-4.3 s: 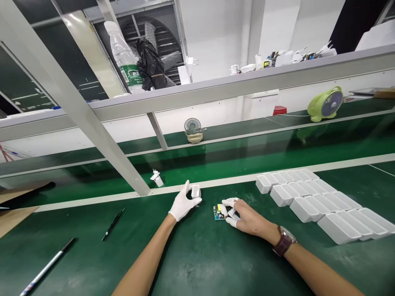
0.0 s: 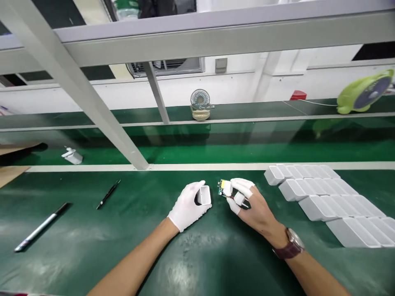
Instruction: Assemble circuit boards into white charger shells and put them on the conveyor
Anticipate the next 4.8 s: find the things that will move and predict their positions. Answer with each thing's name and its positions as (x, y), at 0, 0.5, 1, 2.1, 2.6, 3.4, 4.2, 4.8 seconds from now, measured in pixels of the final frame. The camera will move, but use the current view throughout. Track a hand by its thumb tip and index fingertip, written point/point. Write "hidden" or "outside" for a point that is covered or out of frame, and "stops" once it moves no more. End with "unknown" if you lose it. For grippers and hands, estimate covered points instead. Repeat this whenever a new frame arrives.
white charger shell: (204, 196) (201, 199) (201, 203) (201, 203) (204, 204) (198, 200) (192, 197) (190, 205)
circuit board with plug cap: (226, 188) (206, 199) (204, 201) (201, 202) (203, 205) (204, 195) (195, 190) (195, 199)
left hand: (206, 203)/(204, 182) (208, 207)/(208, 187) (209, 209)/(211, 191) (211, 209)/(213, 191) (213, 212)/(216, 204) (210, 202)/(210, 195) (184, 184)/(189, 179) (197, 204)/(204, 189)
right hand: (233, 199)/(233, 184) (227, 213)/(221, 199) (227, 215)/(221, 201) (227, 214)/(219, 200) (226, 213)/(222, 197) (222, 215)/(211, 204) (217, 205)/(208, 198) (212, 212)/(208, 199)

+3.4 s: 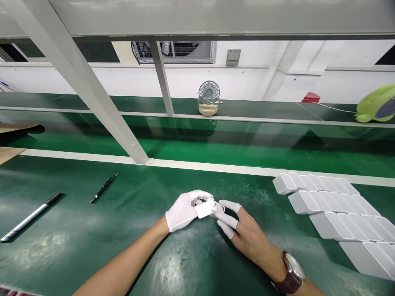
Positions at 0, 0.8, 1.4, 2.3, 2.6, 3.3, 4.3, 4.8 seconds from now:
white charger shell: (204, 210) (201, 211) (195, 214) (206, 204) (219, 213) (211, 213) (175, 148) (179, 145)
circuit board with plug cap: (213, 206) hidden (198, 216) (215, 204) (219, 207) (215, 207) (170, 144) (57, 131)
left hand: (215, 209)/(214, 200) (187, 186)/(192, 180) (200, 208)/(208, 193) (208, 207)/(205, 184) (215, 213)/(218, 194) (213, 215)/(211, 191) (179, 157)/(176, 153) unknown
right hand: (226, 223)/(216, 211) (222, 213)/(215, 207) (215, 219)/(212, 204) (219, 214)/(215, 202) (228, 200)/(220, 202) (223, 209)/(220, 200) (216, 224)/(208, 220) (213, 224)/(208, 217)

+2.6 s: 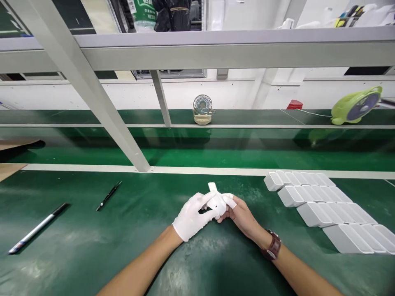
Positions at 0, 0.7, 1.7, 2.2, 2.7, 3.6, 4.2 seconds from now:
white charger shell: (217, 205) (210, 206) (175, 155) (181, 151) stops
circuit board with plug cap: (214, 192) (211, 192) (172, 151) (89, 144) stops
white charger shell: (273, 182) (273, 182) (273, 182) (273, 182) (273, 182) (243, 172) (200, 183)
left hand: (214, 211)/(216, 193) (212, 213)/(210, 191) (179, 163)/(176, 160) unknown
right hand: (225, 197)/(218, 200) (221, 206)/(218, 198) (215, 221)/(209, 218) (213, 221)/(208, 215) (213, 216)/(214, 214) (214, 218)/(215, 214) (215, 221)/(208, 216)

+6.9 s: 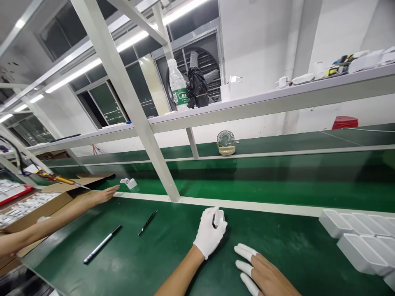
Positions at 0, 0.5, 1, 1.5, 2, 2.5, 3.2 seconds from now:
white charger shell: (218, 218) (220, 219) (223, 224) (225, 224) (225, 223) (223, 219) (230, 212)
left hand: (222, 224)/(218, 208) (227, 227)/(219, 211) (233, 238)/(226, 216) (231, 239)/(223, 212) (230, 232)/(225, 211) (225, 225)/(223, 210) (252, 259)/(260, 247)
right hand: (250, 274)/(237, 264) (251, 274)/(235, 259) (257, 275)/(237, 260) (254, 280)/(239, 264) (253, 276)/(238, 262) (251, 276)/(240, 264) (251, 270)/(252, 268)

